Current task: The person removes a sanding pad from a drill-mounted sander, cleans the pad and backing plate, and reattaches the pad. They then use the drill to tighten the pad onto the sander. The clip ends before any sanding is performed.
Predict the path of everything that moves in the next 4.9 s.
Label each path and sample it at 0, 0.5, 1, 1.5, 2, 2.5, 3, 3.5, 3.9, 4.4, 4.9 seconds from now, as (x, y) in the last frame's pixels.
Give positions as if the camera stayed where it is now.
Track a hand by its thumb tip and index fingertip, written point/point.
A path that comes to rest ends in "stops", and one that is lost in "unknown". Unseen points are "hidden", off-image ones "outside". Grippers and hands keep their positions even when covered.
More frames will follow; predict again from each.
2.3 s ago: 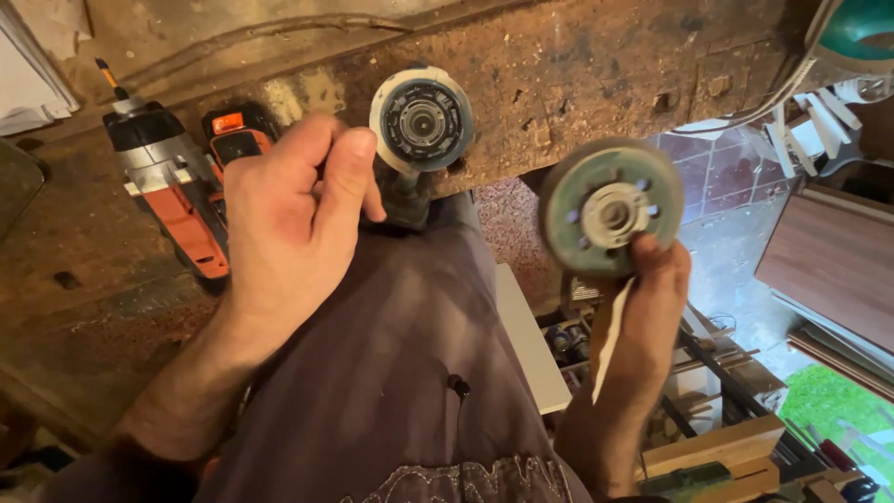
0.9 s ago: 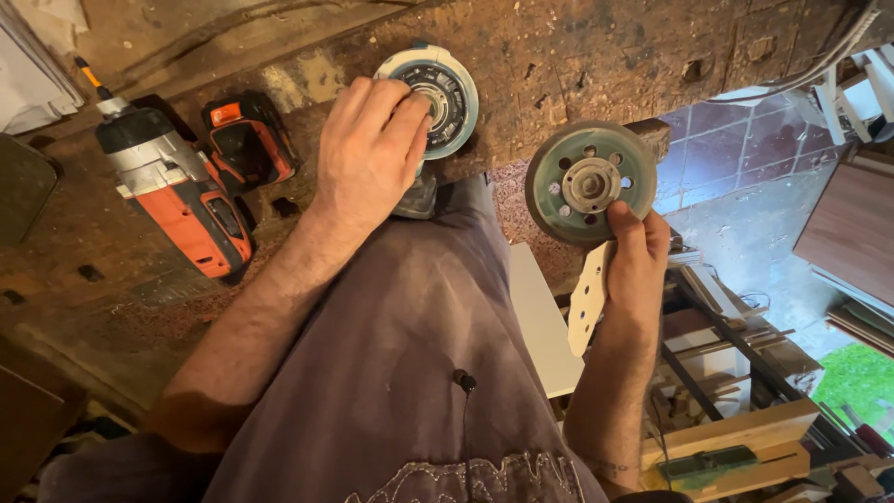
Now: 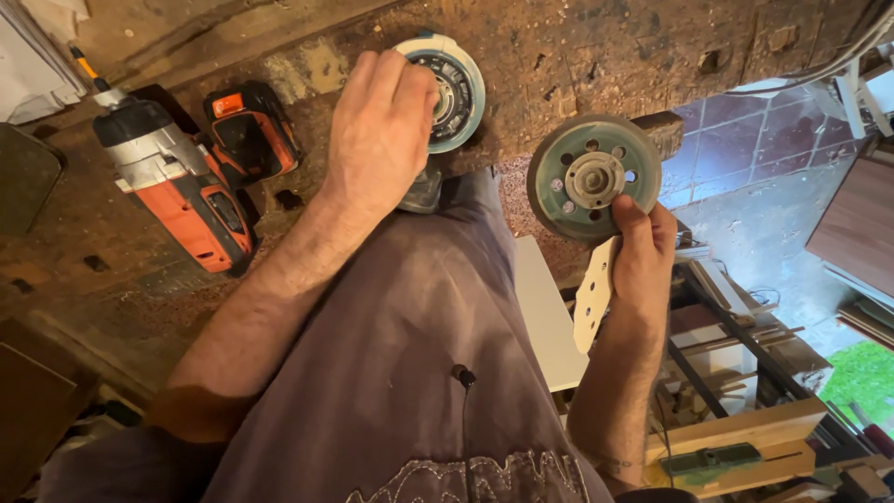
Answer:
round green and black backing pad: (594, 179) (586, 174) (570, 164) (555, 138) (558, 130) (551, 124) (501, 113) (500, 127) (508, 122) (551, 125) (560, 131)
perforated beige sandpaper disc: (595, 293) (589, 285) (572, 273) (559, 248) (565, 240) (555, 250) (494, 264) (498, 284) (484, 292) (514, 286) (524, 283)
left hand: (428, 84)/(423, 91) (366, 97)/(355, 104) (416, 95)/(384, 70) (394, 66)/(392, 72) (426, 79)/(413, 70) (386, 100)/(388, 93) (336, 146)/(337, 146) (293, 157)/(299, 152) (265, 143)/(268, 136) (344, 147)/(326, 78) (345, 156)/(344, 92)
right hand: (622, 200)/(609, 195) (612, 196)/(604, 190) (590, 179)/(596, 171) (581, 155)/(570, 155) (585, 148)/(576, 158) (575, 148)/(561, 147) (515, 159)/(506, 142) (513, 167)/(507, 163) (510, 179)/(501, 155) (549, 177)/(543, 155) (562, 178)/(551, 161)

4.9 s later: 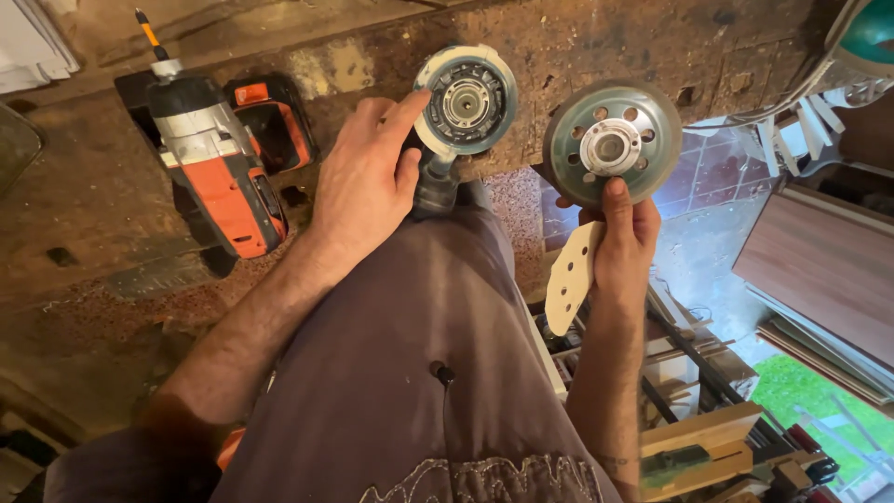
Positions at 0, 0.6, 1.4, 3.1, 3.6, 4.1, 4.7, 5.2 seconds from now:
round green and black backing pad: (612, 142) (604, 143) (558, 53) (581, 57) (631, 76) (652, 86) (649, 79) (629, 90)
perforated beige sandpaper disc: (571, 277) (564, 276) (511, 198) (559, 189) (596, 193) (602, 212) (582, 232) (589, 256)
left hand: (410, 154)/(423, 93) (461, 159)/(413, 96) (436, 125)/(411, 119) unknown
right hand: (617, 182)/(595, 169) (608, 180)/(586, 169) (561, 97)/(538, 97) (592, 92)/(544, 67) (639, 111)/(604, 75) (654, 122)/(608, 112) (651, 124)/(625, 124) (632, 140)/(608, 156)

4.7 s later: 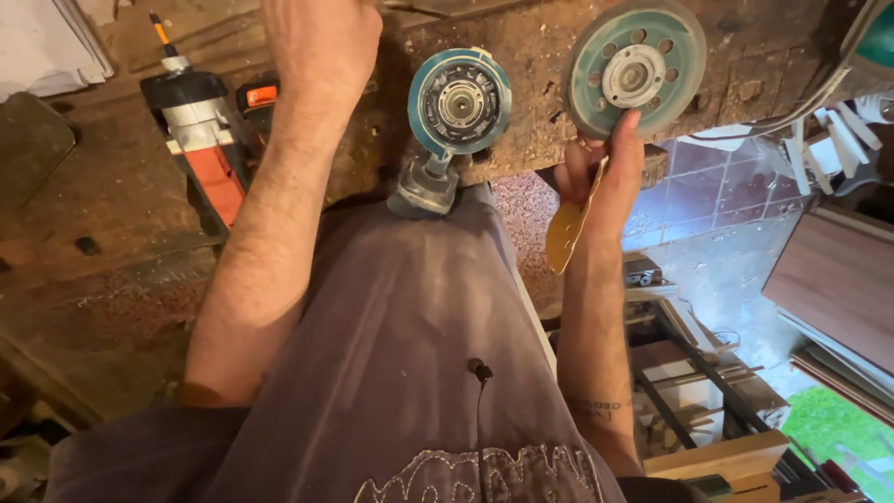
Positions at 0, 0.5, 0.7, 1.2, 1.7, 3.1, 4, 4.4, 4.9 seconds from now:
round green and black backing pad: (634, 71) (605, 74) (579, 79) (554, 78) (547, 77) (458, 143) (461, 123) (458, 100) (460, 95)
perforated beige sandpaper disc: (570, 226) (559, 247) (535, 259) (505, 251) (463, 235) (499, 222) (499, 195) (494, 172) (497, 163)
left hand: outside/(365, 7) (357, 20)/(347, 28) (369, 7)/(356, 62) (358, 6)/(313, 85) (374, 47)/(364, 76) (414, 155)/(399, 138) (406, 137)/(401, 151) (396, 116)/(393, 134) (405, 110)/(396, 133)
right hand: (636, 116)/(613, 118) (606, 125)/(585, 143) (582, 127)/(568, 151) (552, 130)/(538, 143) (530, 134)/(522, 125) (512, 143)/(516, 134) (515, 116)/(523, 106) (512, 93)/(517, 80) (515, 89)/(520, 75)

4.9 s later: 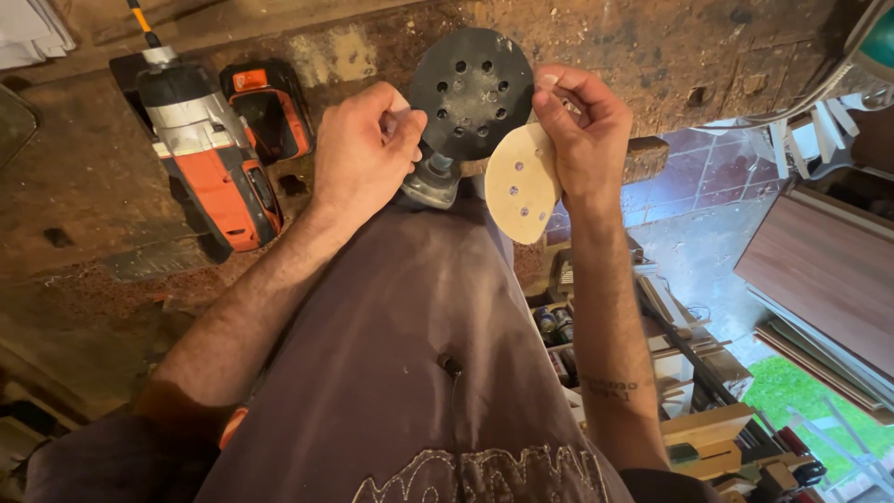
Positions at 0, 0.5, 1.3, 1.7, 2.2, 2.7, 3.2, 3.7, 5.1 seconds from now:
perforated beige sandpaper disc: (522, 183) (523, 183) (521, 183) (520, 181) (558, 185) (713, 112) (680, 88) stops
small dark screw: hidden hidden hidden hidden hidden (613, 95) hidden hidden (480, 95)
left hand: (417, 113)/(407, 138) (420, 114)/(408, 140) (418, 123)/(410, 148) (416, 125)/(415, 149) (418, 119)/(407, 148) (423, 149)/(411, 159) (414, 182)/(401, 182) (399, 190)/(386, 189) (399, 178)/(385, 177)
right hand: (536, 94)/(541, 79) (536, 93)/(543, 72) (535, 93)/(541, 70) (535, 93)/(539, 68) (602, 93)/(592, 85) (742, 133)/(730, 129) (607, 108)/(611, 93) (598, 98)/(596, 96) (492, 87)/(485, 86)

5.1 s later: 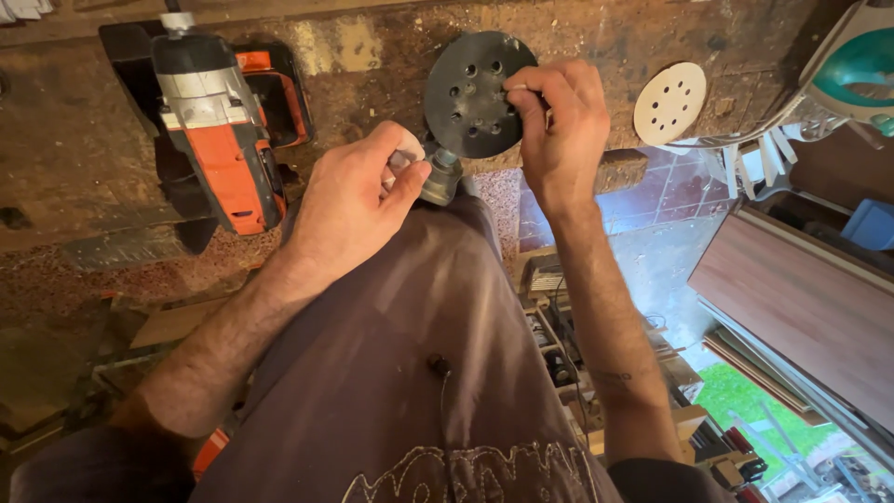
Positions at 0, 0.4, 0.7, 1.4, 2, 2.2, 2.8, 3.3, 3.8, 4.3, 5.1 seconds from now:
small dark screw: (560, 115) (560, 115) (560, 115) (560, 115) (560, 115) (560, 115) (560, 115) (523, 146) (480, 182) (476, 160) (481, 121)
left hand: (426, 168)/(412, 166) (426, 167)/(413, 167) (424, 168)/(412, 169) (426, 166)/(415, 164) (427, 163)/(413, 162) (429, 164)/(418, 163) (428, 163)/(415, 162) (427, 166)/(418, 153) (478, 183)/(481, 178) (457, 160)/(455, 155) (424, 146)/(422, 150)
right hand: (519, 85)/(513, 84) (517, 87)/(512, 85) (511, 83)/(507, 85) (507, 80)/(519, 95) (510, 98)/(505, 92) (508, 87)/(511, 90) (588, 109)/(590, 103) (555, 120)/(567, 122) (482, 194)/(493, 189) (486, 165)/(491, 157) (483, 117)/(477, 117)

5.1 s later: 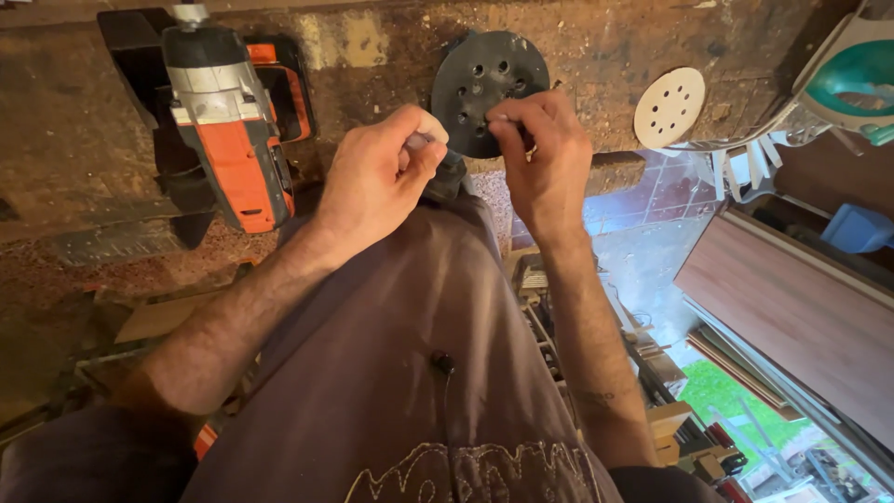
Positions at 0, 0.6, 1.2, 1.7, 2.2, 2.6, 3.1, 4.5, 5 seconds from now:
orange and black cordless drill: (226, 124) (226, 124) (226, 124) (226, 124) (226, 124) (226, 124) (226, 124) (231, 99) (307, 148)
small dark screw: (557, 84) (557, 84) (557, 84) (537, 85) (512, 86) (486, 87) (468, 88) hidden hidden
left hand: (441, 145)/(439, 149) (440, 148)/(437, 153) (441, 152)/(441, 152) (438, 147)/(430, 153) (432, 142)/(426, 148) (434, 144)/(427, 151) (417, 147)/(411, 152) (262, 110)/(269, 78) (348, 181)/(335, 152)
right hand: (500, 117)/(494, 117) (498, 119)/(492, 122) (487, 115)/(496, 121) (570, 86)/(584, 85) (583, 83)/(581, 76) (501, 92)/(496, 79) (477, 88)/(473, 81) (550, 88)/(572, 68) (558, 100)/(578, 48)

